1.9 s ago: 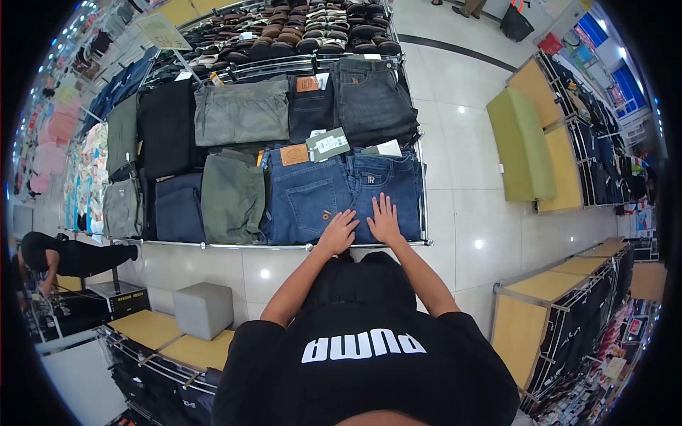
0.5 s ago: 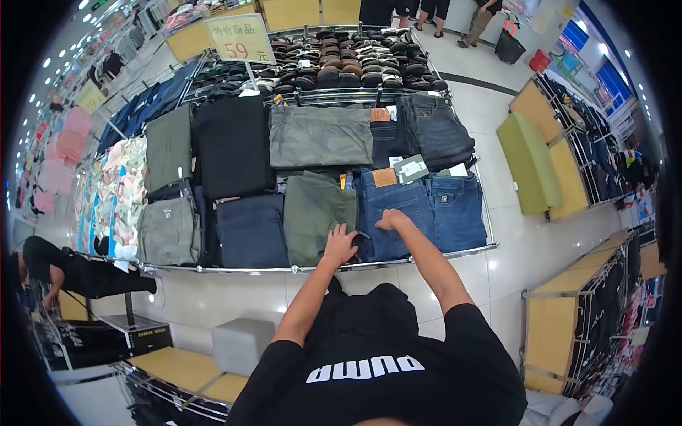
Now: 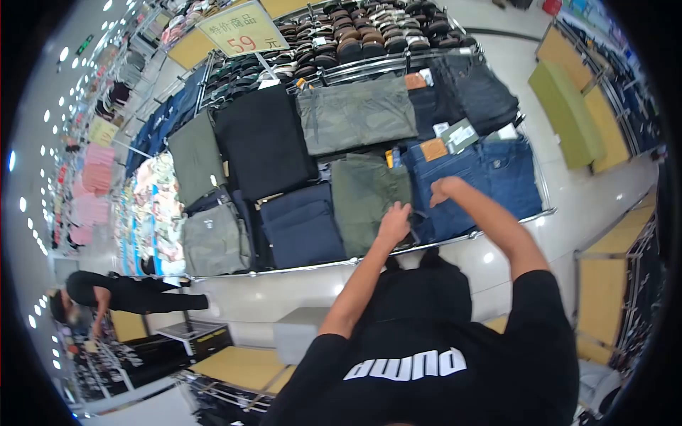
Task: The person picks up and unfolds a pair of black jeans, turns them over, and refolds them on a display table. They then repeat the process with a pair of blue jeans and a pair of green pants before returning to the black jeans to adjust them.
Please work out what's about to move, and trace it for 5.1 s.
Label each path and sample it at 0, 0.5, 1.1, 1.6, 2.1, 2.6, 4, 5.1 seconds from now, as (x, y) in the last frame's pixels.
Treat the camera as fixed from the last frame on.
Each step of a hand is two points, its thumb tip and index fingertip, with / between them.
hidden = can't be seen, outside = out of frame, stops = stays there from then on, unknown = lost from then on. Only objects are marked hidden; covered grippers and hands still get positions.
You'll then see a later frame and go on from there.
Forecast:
olive green camouflage pants: (368, 202) (368, 202) (369, 202) (370, 203) (374, 200) (376, 201) (368, 198) (404, 93)
left hand: (405, 222)/(408, 211) (405, 221)/(408, 211) (404, 208)/(399, 207) (381, 184)/(381, 159) (381, 181)/(383, 173) (361, 185)/(363, 178) (311, 194)/(308, 184) (366, 69)/(344, 56)
right hand: (431, 209)/(439, 197) (400, 169)/(399, 157) (404, 195)/(409, 187) (394, 186)/(402, 175) (395, 198)/(401, 180) (398, 222)/(400, 212) (389, 169)/(388, 159) (478, 38)/(467, 26)

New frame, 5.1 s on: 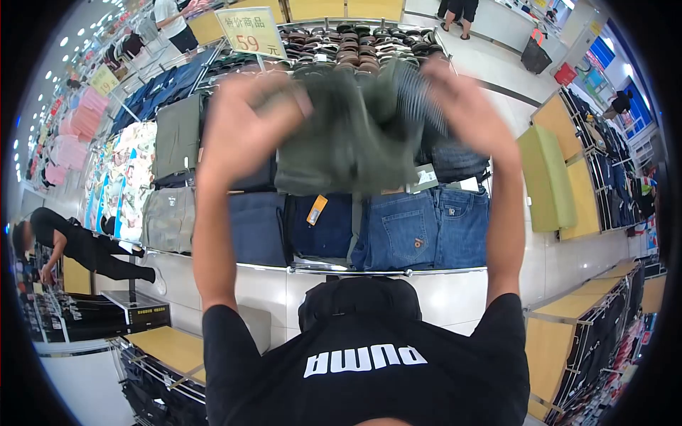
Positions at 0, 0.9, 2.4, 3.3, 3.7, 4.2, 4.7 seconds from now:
olive green camouflage pants: (346, 130) (361, 197) (366, 199) stops
left hand: (302, 108)/(294, 92) (330, 212)/(323, 199) (350, 207)/(345, 209) (339, 222)/(353, 201) (375, 236)/(369, 209) (341, 223)/(348, 219) (344, 211)/(352, 213)
right hand: (426, 92)/(422, 79) (378, 206)/(384, 204) (380, 204)/(385, 199) (392, 211)/(385, 191) (380, 219)/(377, 204) (367, 212)/(367, 196) (386, 201)/(373, 210)

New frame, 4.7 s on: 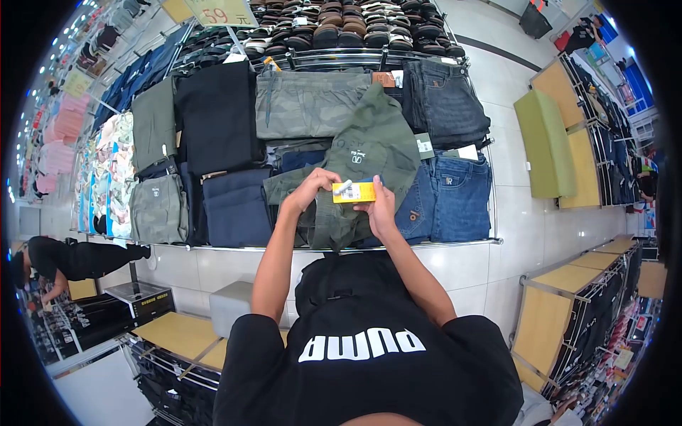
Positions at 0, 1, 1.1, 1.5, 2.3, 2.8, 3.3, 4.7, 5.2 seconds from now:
left hand: (329, 190)/(339, 191) (339, 174)/(338, 171) (339, 171)/(343, 172) (329, 173)/(328, 176) (320, 178)/(317, 165) (309, 192)/(315, 183) (325, 201)/(325, 166) (313, 161)/(309, 159) (327, 171)/(333, 169)
right hand: (376, 177)/(361, 186) (352, 179)/(344, 181) (359, 165)/(349, 169) (367, 168)/(368, 157) (364, 180)/(370, 166) (384, 173)/(371, 161) (342, 184)/(345, 172) (363, 174)/(355, 178) (392, 152)/(375, 151)

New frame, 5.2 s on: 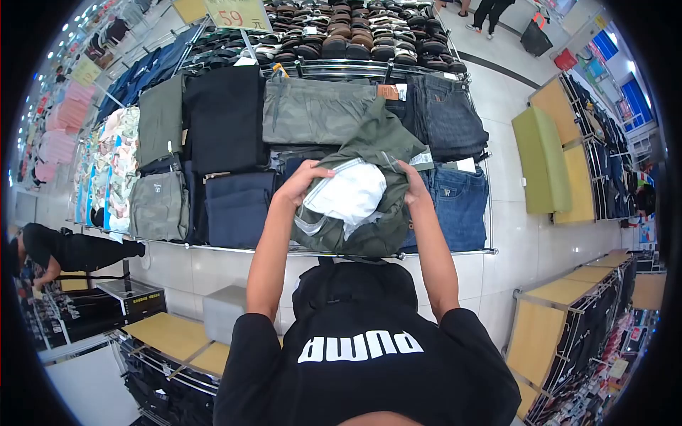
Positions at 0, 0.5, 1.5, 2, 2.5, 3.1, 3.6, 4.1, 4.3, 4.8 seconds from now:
olive green camouflage pants: (357, 186) (356, 186) (355, 186) (356, 187) (365, 189) (364, 179) (358, 187) (356, 180) (365, 172) (348, 174)
left hand: (334, 175)/(339, 173) (325, 168)/(328, 169) (353, 180)/(340, 172) (354, 170)/(343, 156) (343, 215)/(336, 205) (318, 167)/(314, 159) (317, 205)/(306, 203) (344, 206)/(335, 189) (311, 178)/(304, 164) (310, 188)/(300, 174)
right hand: (396, 160)/(379, 158) (384, 159)/(375, 157) (384, 179)/(394, 151) (392, 174)/(392, 164) (430, 183)/(435, 168) (432, 176)/(436, 170) (422, 209)/(425, 194) (405, 186)/(401, 170) (431, 167)/(429, 148) (392, 186)/(395, 173)

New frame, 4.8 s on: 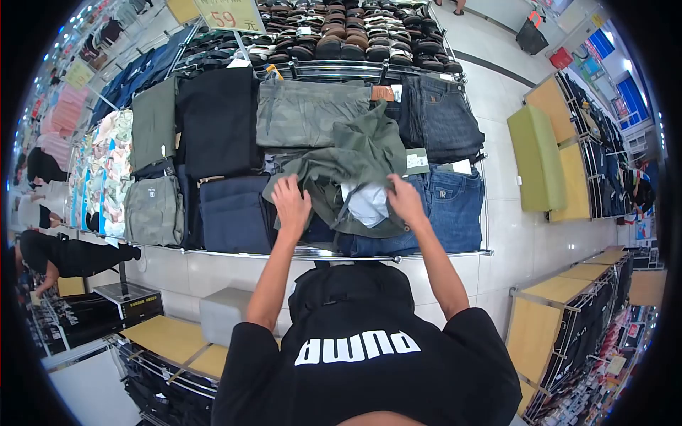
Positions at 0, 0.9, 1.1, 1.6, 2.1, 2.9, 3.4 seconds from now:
left hand: (305, 192)/(295, 178) (291, 221)/(303, 206) (313, 239)/(321, 219) (313, 225)/(309, 219) (305, 134)/(295, 155) (351, 219)/(339, 194) (314, 173)/(320, 153)
right hand: (388, 190)/(391, 176) (413, 215)/(406, 207) (390, 235)/(381, 219) (382, 226)/(381, 207) (396, 161)/(385, 156) (374, 170)/(356, 181) (377, 146)/(360, 134)

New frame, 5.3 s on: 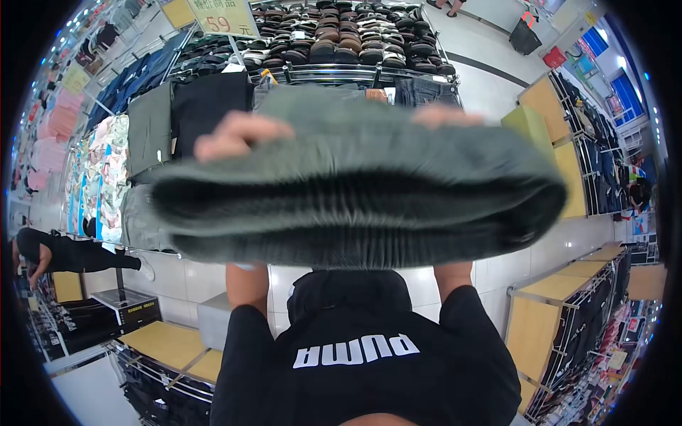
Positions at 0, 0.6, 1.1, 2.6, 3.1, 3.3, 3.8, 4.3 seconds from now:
olive green camouflage pants: (352, 186) (340, 205) (340, 197) (309, 222) (322, 213) stops
left hand: (236, 154)/(246, 144) (328, 261)/(326, 231) (293, 219)/(288, 196) (264, 247)/(263, 221) (311, 197)/(292, 196) (320, 221)/(300, 206) (304, 237)/(278, 229) (303, 236)/(304, 239)
right hand: (403, 146)/(401, 124) (383, 267)/(353, 232) (335, 242)/(331, 225) (329, 258)/(320, 248) (345, 217)/(342, 219) (338, 235)/(340, 222) (346, 243)/(358, 224) (340, 230)/(339, 240)

